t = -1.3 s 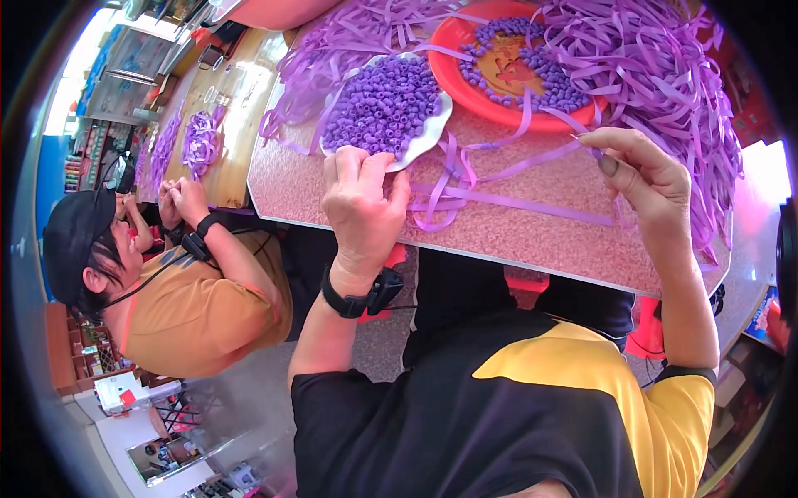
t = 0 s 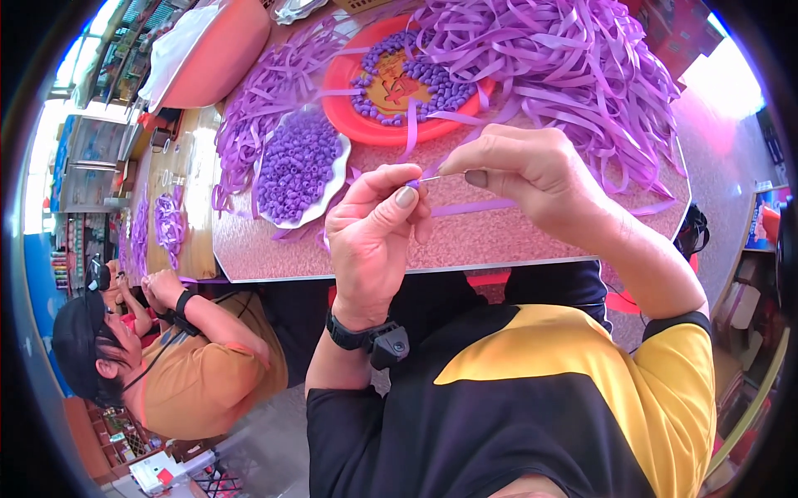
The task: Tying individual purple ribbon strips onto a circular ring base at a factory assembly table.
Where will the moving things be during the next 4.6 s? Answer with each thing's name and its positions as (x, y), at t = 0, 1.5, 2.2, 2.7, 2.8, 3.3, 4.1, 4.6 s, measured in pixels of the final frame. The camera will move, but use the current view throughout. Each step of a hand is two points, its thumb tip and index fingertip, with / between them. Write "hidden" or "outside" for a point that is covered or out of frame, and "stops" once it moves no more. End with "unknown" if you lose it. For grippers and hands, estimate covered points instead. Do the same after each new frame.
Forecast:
thin metal needle: (431, 178) (484, 103) (486, 106) (487, 107) (486, 106) (491, 112) (496, 119) (529, 105)
purple ribbon strip: (471, 208) (443, 158) (480, 186) (498, 128) (501, 126) (501, 131) (496, 139) (500, 125)
left hand: (402, 190)/(411, 167) (473, 121)/(480, 121) (495, 117)/(508, 117) (470, 116)/(483, 114) (468, 117)/(483, 116) (469, 121)/(480, 119) (478, 130)/(482, 125) (469, 130)/(470, 124)
right hand: (476, 177)/(453, 167) (503, 102)/(495, 93) (509, 111)/(509, 107) (516, 107)/(504, 95) (519, 109)/(506, 96) (521, 113)/(507, 105) (528, 121)/(512, 109) (539, 111)/(525, 91)

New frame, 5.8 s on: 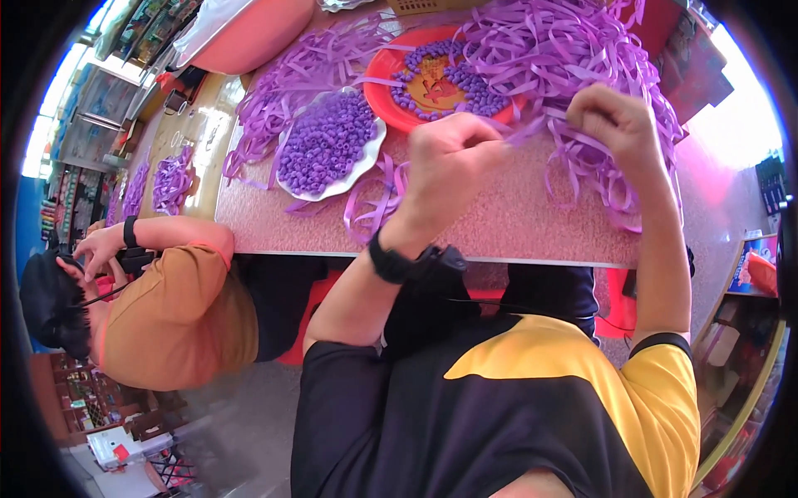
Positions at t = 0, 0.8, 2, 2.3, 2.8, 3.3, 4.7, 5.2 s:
thin metal needle: hidden (532, 110) (533, 114) (534, 119) (534, 122) (521, 123) (530, 132) (526, 137)
purple ribbon strip: (526, 131) (428, 178) hidden hidden hidden hidden hidden hidden
small purple bead: hidden hidden hidden hidden hidden (504, 114) (515, 130) (518, 136)
left hand: (502, 151)/(496, 148) (414, 202)/(396, 185) (447, 101)/(448, 95) (454, 104)/(449, 98) (466, 105)/(460, 100) (500, 114)/(502, 102) (524, 135)/(516, 123) (521, 146)/(513, 129)
right hand: (581, 118)/(579, 114) (552, 118)/(546, 116) (556, 124)/(548, 115) (564, 129)/(555, 120) (559, 131)/(551, 123) (559, 131)/(539, 118) (562, 140)/(546, 129) (541, 145)/(538, 134)

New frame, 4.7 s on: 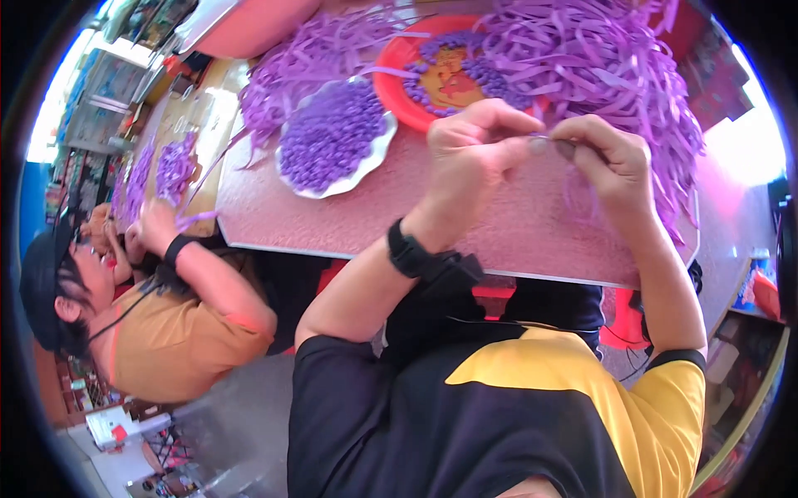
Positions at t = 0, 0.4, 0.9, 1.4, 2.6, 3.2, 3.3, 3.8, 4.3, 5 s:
thin metal needle: (549, 138) (544, 145) (539, 148) (539, 149) (540, 140) (529, 150) (529, 152) (525, 163) (525, 163) (554, 122)
small purple bead: hidden hidden hidden hidden (348, 186) (501, 169) (504, 163) (507, 167) (508, 166) hidden
left hand: (543, 144)/(535, 129) (540, 155)/(532, 137) (540, 159)/(534, 140) (541, 158)/(541, 139) (357, 192)/(347, 184) (499, 179)/(496, 162) (506, 175)/(506, 156) (522, 178)/(517, 161) (528, 183)/(522, 160) (485, 174)/(480, 158)
right hand: (582, 150)/(567, 137) (560, 154)/(558, 142) (557, 159)/(552, 151) (551, 161)/(541, 138) (570, 152)/(563, 142) (562, 158)/(555, 149) (562, 159)/(555, 149) (550, 169)/(546, 158) (552, 170)/(543, 158) (565, 133)/(557, 127)

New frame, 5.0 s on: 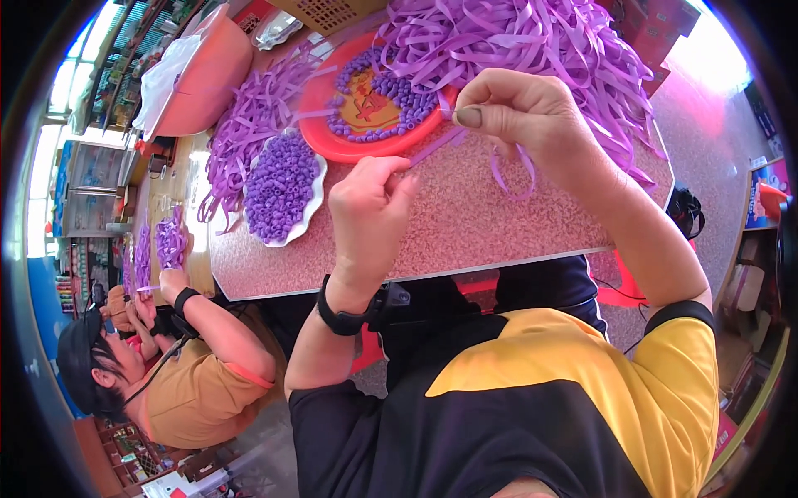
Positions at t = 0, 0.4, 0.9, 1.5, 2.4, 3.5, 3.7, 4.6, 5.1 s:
thin metal needle: (446, 112) (439, 117) (432, 112) (439, 105) (453, 123) (456, 128) hidden hidden hidden
purple ribbon strip: (433, 148) (448, 157) (457, 155) (450, 135) (475, 168) (471, 169) (472, 170) (477, 171) (453, 122)
left hand: (414, 182)/(405, 168) (406, 180)/(402, 171) (420, 169)/(422, 150) (428, 130)/(429, 117) (430, 132)/(437, 130) (432, 135)/(430, 136) (438, 138)/(437, 139) (452, 138)/(450, 135) (439, 132)/(437, 133)
right hand: (460, 118)/(453, 115) (457, 126)/(444, 121) (454, 125)/(447, 123) (459, 113)/(452, 116) (484, 123)/(467, 111) (488, 123)/(477, 105) (488, 125)/(479, 107) (492, 130)/(489, 119) (510, 98)/(500, 93)

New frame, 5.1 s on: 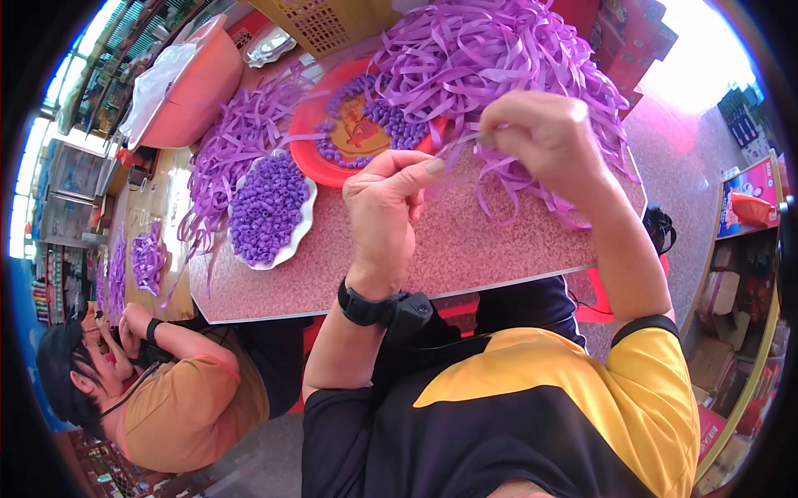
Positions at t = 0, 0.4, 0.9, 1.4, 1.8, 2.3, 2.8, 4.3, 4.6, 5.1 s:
thin metal needle: hidden hidden hidden (469, 108) (462, 135) (423, 172) (431, 133) (424, 159) (418, 166) (417, 160)
purple ribbon strip: (454, 152) (445, 113) (381, 79) (217, 172) (190, 252) (180, 272) (180, 272) (180, 272) (180, 272) hidden
left hand: (434, 160)/(431, 161) (405, 144)/(410, 148) (268, 79)/(293, 88) (200, 138)/(191, 137) (231, 225)/(219, 218) (225, 252)/(220, 244) (265, 207)/(269, 200) (313, 215)/(309, 215) (319, 206)/(319, 210) (375, 166)/(382, 154)
right hand: (501, 130)/(493, 125) (562, 59)/(558, 57) (487, 141)/(470, 139) (500, 116)/(489, 110) (492, 139)/(482, 134) (457, 165)/(443, 159) (458, 137)/(446, 131) (459, 153)/(447, 147) (454, 162)/(443, 154) (447, 160)/(439, 152)

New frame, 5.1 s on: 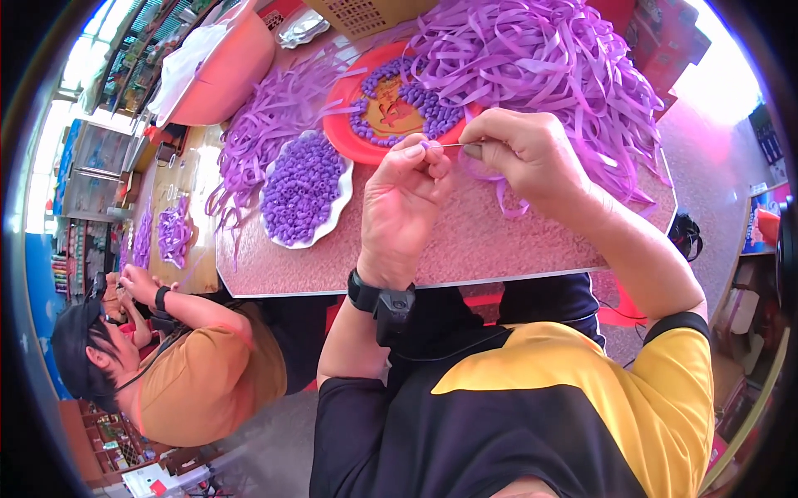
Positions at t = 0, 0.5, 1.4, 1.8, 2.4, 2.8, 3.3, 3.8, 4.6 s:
thin metal needle: (451, 146) (454, 146) (453, 151) (450, 155) (452, 166) (451, 170) (435, 186) (419, 191) (441, 167)
small purple bead: (425, 144) (432, 144) (446, 152) hidden hidden hidden hidden hidden hidden
small purple bead: hidden hidden hidden hidden hidden hidden (333, 227) (410, 197) (415, 173)
left hand: (409, 149)/(416, 137) (418, 152)/(422, 138) (441, 158)/(441, 144) (345, 224)/(334, 213) (320, 242)/(311, 226) (318, 245)/(309, 230) (339, 234)/(333, 219) (403, 203)/(409, 182) (409, 179)/(414, 158)
right hand: (481, 147)/(473, 139) (487, 148)/(475, 141) (469, 153)/(459, 148) (477, 159)/(468, 152) (476, 169)/(472, 159) (477, 173)/(471, 163) (476, 181)/(448, 174) (464, 186)/(434, 180) (477, 160)/(439, 146)

